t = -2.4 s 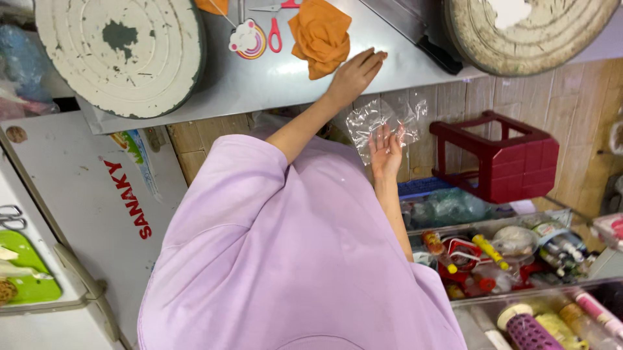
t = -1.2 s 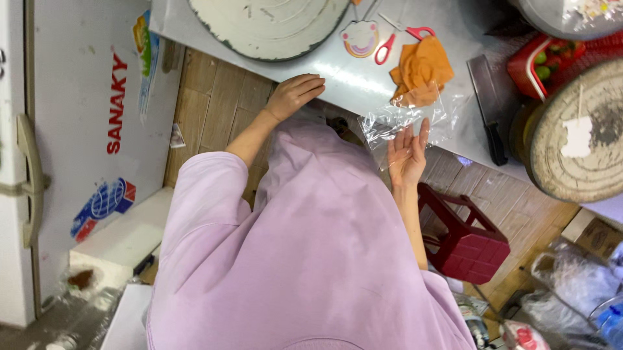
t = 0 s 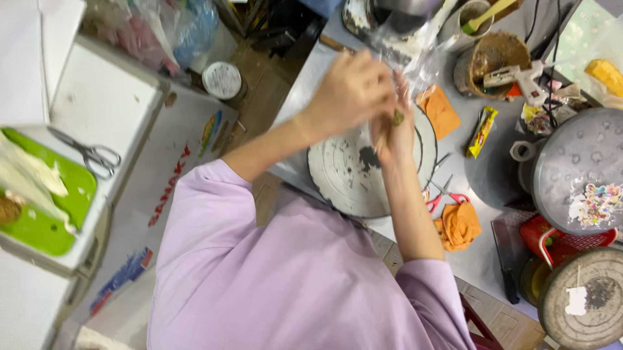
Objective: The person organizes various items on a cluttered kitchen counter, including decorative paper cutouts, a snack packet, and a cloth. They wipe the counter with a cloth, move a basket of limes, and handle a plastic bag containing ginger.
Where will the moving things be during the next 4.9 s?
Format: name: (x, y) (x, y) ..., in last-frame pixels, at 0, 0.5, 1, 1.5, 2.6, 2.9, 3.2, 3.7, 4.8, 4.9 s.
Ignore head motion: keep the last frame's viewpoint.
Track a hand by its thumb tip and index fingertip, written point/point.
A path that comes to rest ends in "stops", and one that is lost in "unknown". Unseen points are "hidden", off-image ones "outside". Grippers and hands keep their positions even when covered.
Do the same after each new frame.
pink-handled scissors: (443, 195) (443, 195) (443, 195) (443, 195) (443, 195) (443, 195) (451, 166) (495, 161) (483, 291) (492, 282)
rainbow paper cake topper: (437, 195) (437, 195) (437, 195) (437, 195) (437, 195) (437, 195) (437, 195) (417, 158) (610, 261) (604, 266)

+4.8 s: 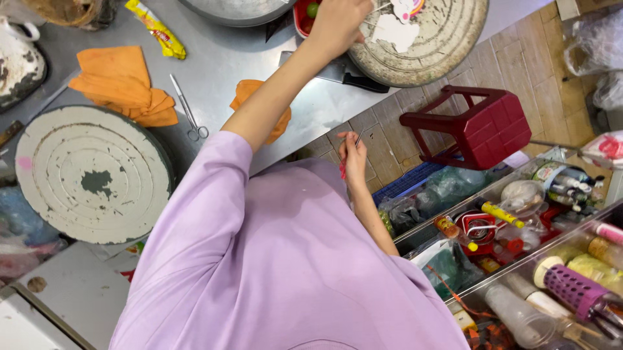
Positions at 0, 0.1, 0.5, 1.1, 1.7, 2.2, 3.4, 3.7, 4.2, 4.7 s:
pink-handled scissors: (347, 160) (346, 145) (288, 100) outside stops
rainbow paper cake topper: (409, 7) (396, 26) stops
small crumpled orange cloth: (259, 107) (259, 107) (259, 104) (98, 173) (57, 177) (112, 196) (264, 64) (319, 122) (284, 93) (328, 99)
yellow snack packet: (156, 29) (156, 29) (156, 29) (156, 29) (175, 20) hidden hidden hidden (196, 26) (196, 26)
slim steel scissors: (188, 109) (188, 109) (188, 109) (188, 109) (188, 109) (178, 99) (361, 168) (367, 113) (356, 120) hidden
black-handled cleaver: (336, 75) (336, 75) (336, 75) (336, 75) (336, 75) (336, 75) (336, 75) (336, 75) (341, 104) (368, 193)
left hand: (366, 38)/(372, 7) (345, 58)/(346, 31) (272, 131)/(269, 104) (147, 185)/(85, 175) (116, 193)/(55, 177) (136, 218)/(112, 210) (270, 64)/(264, 53) (330, 141)/(333, 123) (299, 110)/(293, 90) (341, 108)/(342, 96)
right hand: (349, 133)/(337, 136) (341, 122)/(333, 125) (289, 95)/(288, 57) (173, 28)/(160, 4) (178, 70)/(154, 31) (192, 130)/(169, 111) (366, 178)/(369, 168) (364, 128)/(375, 120) (371, 129)/(372, 118) (367, 223)/(375, 223)

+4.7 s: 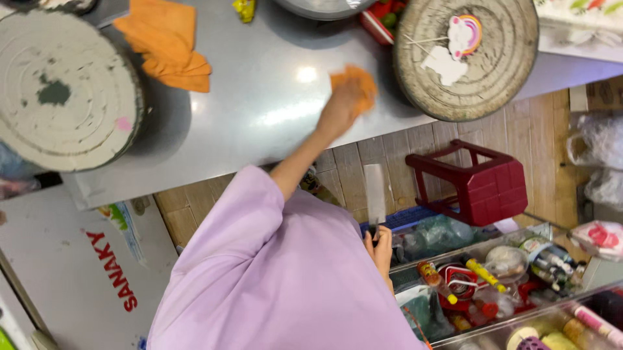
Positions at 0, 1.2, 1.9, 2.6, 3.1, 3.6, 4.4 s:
pink-handled scissors: outside outside outside (347, 118) (457, 266) hidden hidden
small crumpled orange cloth: (353, 88) (95, 154) (87, 165) stops
slim steel scissors: hidden (189, 94) (171, 101) stops
black-handled cleaver: (375, 199) (186, 39) (205, 50) stops
red basket of limes: (384, 21) (384, 21) (297, 52) (296, 93) (289, 81) stops
left hand: (363, 104)/(367, 93) (107, 155)/(79, 139) (231, 19)/outside (338, 113)/(346, 116) (417, 252)/(446, 236) (425, 259)/(449, 245) (367, 185)/(386, 163)
right hand: (366, 232)/(375, 234) (184, 76)/(184, 61) (268, 110)/(274, 94) (341, 153)/(372, 132) (450, 262)/(449, 260) (491, 297)/(495, 304) (363, 138)/(368, 127)

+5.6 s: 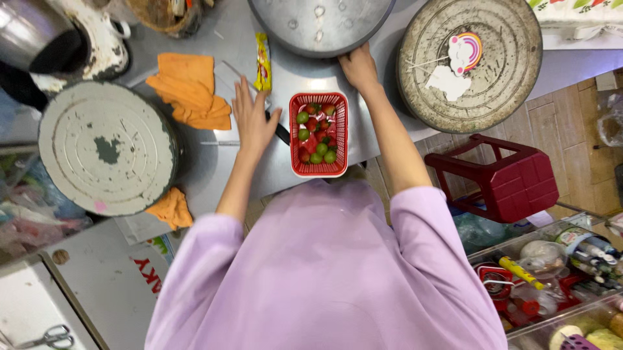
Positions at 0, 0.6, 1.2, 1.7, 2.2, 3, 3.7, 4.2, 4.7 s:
dark brown piping bag: hidden (396, 126) (472, 182) (506, 174) (494, 202) (607, 291) (560, 298) (591, 315) hidden
red piping bag: outside outside (410, 30) (374, 83) (526, 252) outside (554, 308) (601, 322) hidden
left hand: (279, 112)/(266, 93) (381, 84)/(394, 61) (390, 44)/(391, 32) (383, 97)/(376, 93) (529, 257)/(541, 234) outside (615, 325)/(605, 306) (594, 319)/(591, 305) (579, 317)/(574, 300)
right hand: (340, 53)/(352, 36) (402, 144)/(406, 137) (479, 192)/(481, 177) (499, 194)/(509, 173) (495, 233)/(484, 211) (608, 310)/(593, 293) (560, 311)/(554, 299) (594, 322)/(582, 310) outside

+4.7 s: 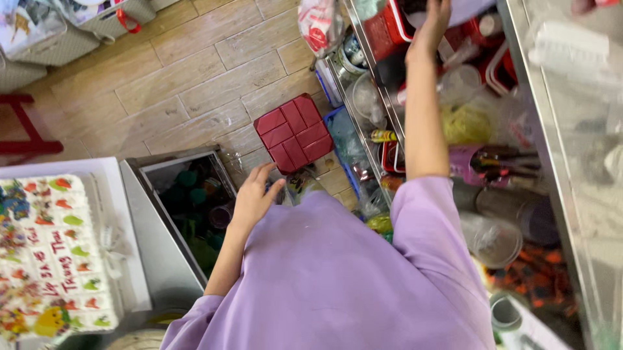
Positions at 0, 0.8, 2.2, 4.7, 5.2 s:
left hand: (281, 181)/(272, 163) (164, 211)/(140, 198) outside (86, 62)/(20, 23) (146, 158)/(149, 131)
right hand: outside (161, 173)/(156, 172) outside (182, 163)/(204, 126) (205, 209)/(218, 192)

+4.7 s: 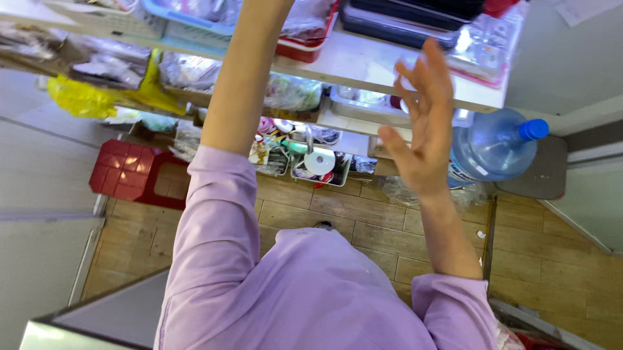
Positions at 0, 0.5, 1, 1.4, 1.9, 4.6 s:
left hand: outside (288, 129)/(296, 96) (339, 143)/(369, 133) (324, 304)/(292, 286) outside (411, 297)/(421, 304)
right hand: (380, 132)/(420, 78) (357, 186)/(368, 165) (362, 239)/(379, 234) (321, 285)/(337, 285) (266, 278)/(278, 276) (365, 303)/(360, 307)

